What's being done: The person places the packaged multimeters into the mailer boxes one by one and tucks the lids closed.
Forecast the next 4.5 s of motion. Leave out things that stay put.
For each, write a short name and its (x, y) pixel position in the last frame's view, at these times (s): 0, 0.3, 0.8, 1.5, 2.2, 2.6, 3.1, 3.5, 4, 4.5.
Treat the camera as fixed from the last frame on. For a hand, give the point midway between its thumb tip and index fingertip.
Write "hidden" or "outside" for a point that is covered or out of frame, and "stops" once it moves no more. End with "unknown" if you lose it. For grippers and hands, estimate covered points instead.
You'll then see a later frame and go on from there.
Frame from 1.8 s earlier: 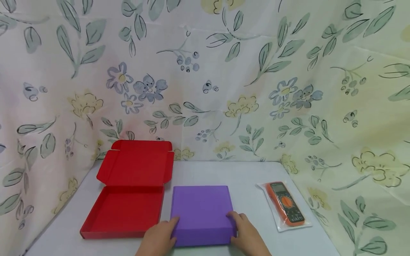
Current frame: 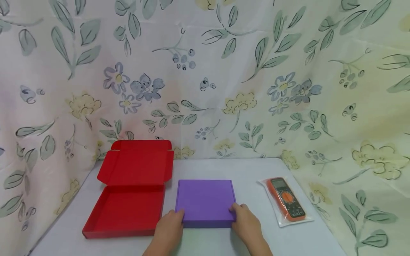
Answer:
purple mailer box: (206, 203) (212, 196) (220, 185) (229, 174) (231, 167) stops
left hand: (182, 223) (188, 216) (196, 202) (209, 190) (216, 181) (216, 177) (209, 187) (196, 189) (174, 189) (141, 192)
right hand: (233, 220) (235, 212) (240, 201) (249, 186) (254, 176) stops

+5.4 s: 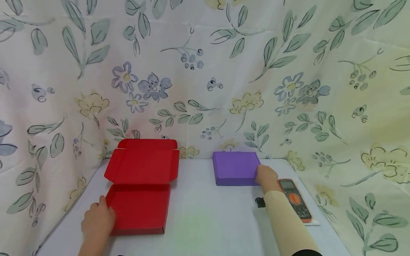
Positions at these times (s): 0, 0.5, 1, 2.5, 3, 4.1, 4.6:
red mailer box: (139, 188) (140, 189) (151, 191) (189, 201) (197, 202) stops
left hand: (103, 206) (100, 210) (111, 215) (156, 224) (163, 226) stops
right hand: (260, 177) (260, 177) (260, 177) (260, 178) (260, 178) (282, 190) (288, 197)

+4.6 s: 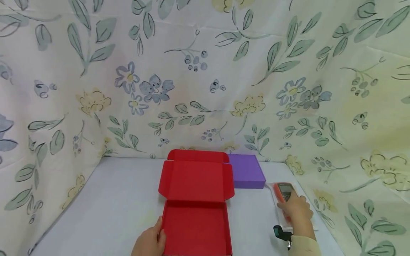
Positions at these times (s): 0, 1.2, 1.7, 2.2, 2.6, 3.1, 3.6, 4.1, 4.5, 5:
bagged orange multimeter: (290, 201) (289, 202) (290, 208) (289, 220) (284, 226) (278, 230) (273, 231) (271, 235) stops
right hand: (287, 200) (289, 202) (288, 209) (288, 219) (283, 227) (280, 233) (278, 235) (274, 237) stops

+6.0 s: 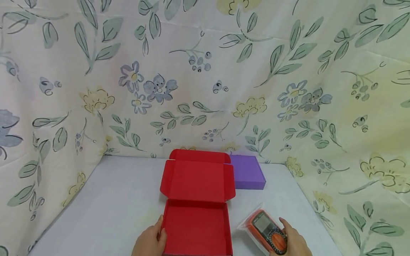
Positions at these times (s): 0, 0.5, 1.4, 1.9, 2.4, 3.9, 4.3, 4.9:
bagged orange multimeter: (273, 236) (269, 234) (250, 229) (241, 227) (230, 225) (199, 221) (198, 222) (195, 224)
right hand: (275, 237) (270, 234) (251, 229) (240, 228) (229, 226) (199, 222) (198, 223) (195, 226)

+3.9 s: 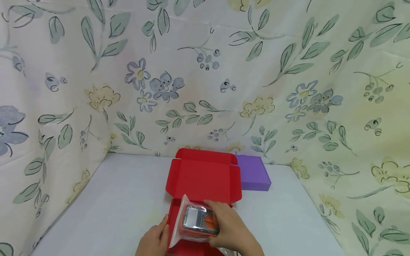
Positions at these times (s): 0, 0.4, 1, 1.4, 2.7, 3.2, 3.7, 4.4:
bagged orange multimeter: (204, 223) (203, 223) (200, 225) stops
right hand: (204, 224) (203, 224) (200, 228) (198, 228) (195, 229) (194, 230) (195, 231) (204, 220)

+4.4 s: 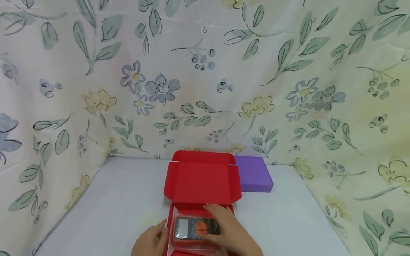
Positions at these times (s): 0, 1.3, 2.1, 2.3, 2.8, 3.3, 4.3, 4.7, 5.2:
red mailer box: (202, 203) (202, 203) (204, 203) (203, 203) (203, 203) (204, 203) (203, 210) stops
left hand: (167, 228) (162, 185) (172, 186) (173, 186) (173, 186) (170, 185) (168, 189) (169, 190) (170, 193)
right hand: (203, 224) (238, 192) (234, 191) (235, 189) (236, 189) (241, 185) (243, 188) (242, 190) (239, 197)

